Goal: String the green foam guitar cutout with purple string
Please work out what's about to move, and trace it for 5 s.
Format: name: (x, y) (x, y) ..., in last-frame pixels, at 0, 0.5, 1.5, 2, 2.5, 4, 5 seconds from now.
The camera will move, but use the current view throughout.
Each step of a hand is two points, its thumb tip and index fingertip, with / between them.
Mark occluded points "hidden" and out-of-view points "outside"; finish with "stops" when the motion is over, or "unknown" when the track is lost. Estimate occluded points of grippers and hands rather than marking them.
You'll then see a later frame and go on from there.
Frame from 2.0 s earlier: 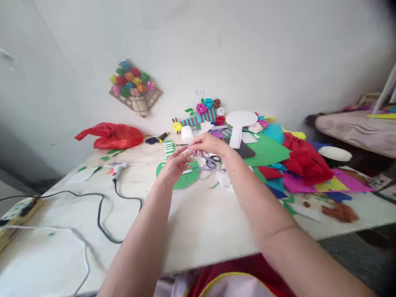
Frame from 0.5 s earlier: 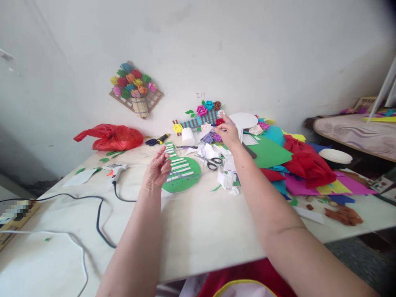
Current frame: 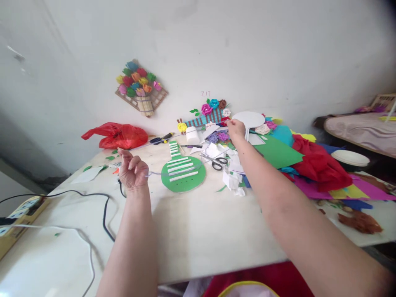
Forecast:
purple string: (150, 173) (161, 155) (166, 155) (176, 150) hidden hidden hidden
white paper scraps: (233, 181) (233, 181) (233, 181) (233, 181) (233, 181) (234, 172) (231, 157)
left hand: (126, 156)/(119, 152) (148, 153)/(146, 147) (156, 152)/(157, 146) (164, 154)/(168, 147) (166, 154)/(172, 149) (156, 150)/(174, 149) (176, 147)/(178, 144)

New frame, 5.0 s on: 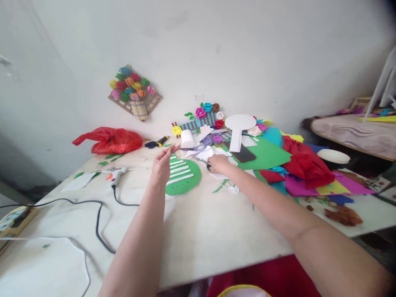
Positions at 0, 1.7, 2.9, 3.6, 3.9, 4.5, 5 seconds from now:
black-handled scissors: (208, 165) (196, 161) stops
left hand: (170, 151)/(173, 147) (165, 140)/(169, 138) (167, 142)/(170, 142) (166, 143)/(169, 143) (167, 144)/(170, 144) (171, 145)/(174, 144) (170, 144)/(173, 143)
right hand: (213, 168)/(211, 165) (195, 156)/(197, 154) (190, 153)/(189, 154) (191, 153)/(189, 152) (196, 147)/(194, 147) (213, 146)/(212, 147) (196, 146)/(197, 144)

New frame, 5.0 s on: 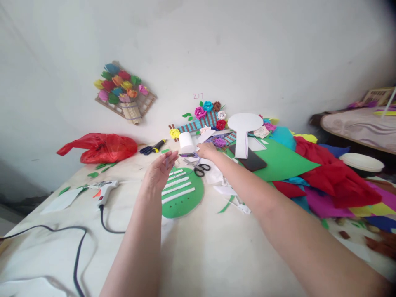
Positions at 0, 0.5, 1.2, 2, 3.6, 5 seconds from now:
left hand: (166, 155)/(169, 154) (166, 153)/(169, 151) (159, 149)/(165, 147) (164, 149)/(169, 148) stops
right hand: (196, 152)/(198, 150) (184, 151)/(193, 144) (183, 149)/(189, 143) (185, 151)/(191, 145) (208, 149)/(204, 146) unknown

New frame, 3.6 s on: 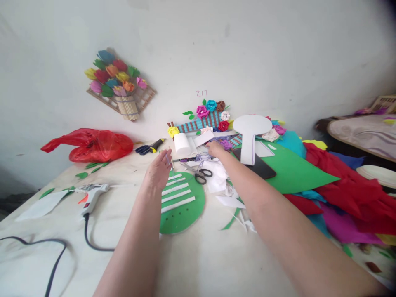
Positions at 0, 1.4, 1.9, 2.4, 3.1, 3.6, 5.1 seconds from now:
purple string: hidden hidden hidden hidden (170, 160) (160, 158) (172, 190)
left hand: (163, 152)/(168, 151) (164, 152)/(169, 152) (165, 152)/(170, 152) (166, 151)/(169, 153) (167, 154)/(168, 156) (153, 153)/(156, 157) (162, 184)/(166, 187)

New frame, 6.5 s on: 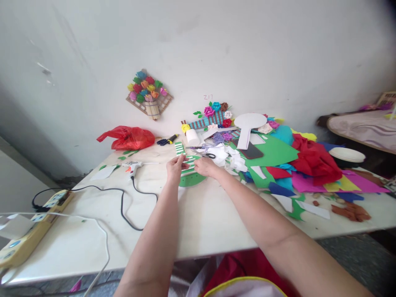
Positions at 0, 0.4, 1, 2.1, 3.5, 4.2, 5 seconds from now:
left hand: (184, 154)/(186, 157) (184, 154)/(187, 157) (183, 154)/(186, 156) (176, 154)/(178, 156) (177, 153)/(180, 155) (175, 153)/(178, 156) (173, 153)/(176, 155)
right hand: (196, 167)/(195, 168) (195, 168)/(195, 169) (193, 169)/(194, 170) (190, 167)/(191, 172) (187, 166)/(187, 171) stops

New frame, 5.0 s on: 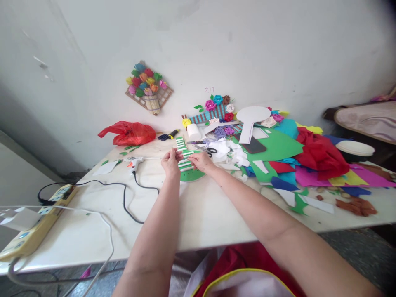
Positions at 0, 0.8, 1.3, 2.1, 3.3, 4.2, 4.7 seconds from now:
left hand: (174, 148)/(177, 150) (174, 148)/(175, 151) (175, 148)/(177, 151) (187, 150)/(187, 152) stops
right hand: (186, 159)/(189, 165) (186, 158)/(190, 165) (186, 157)/(191, 163) (190, 153)/(192, 160) stops

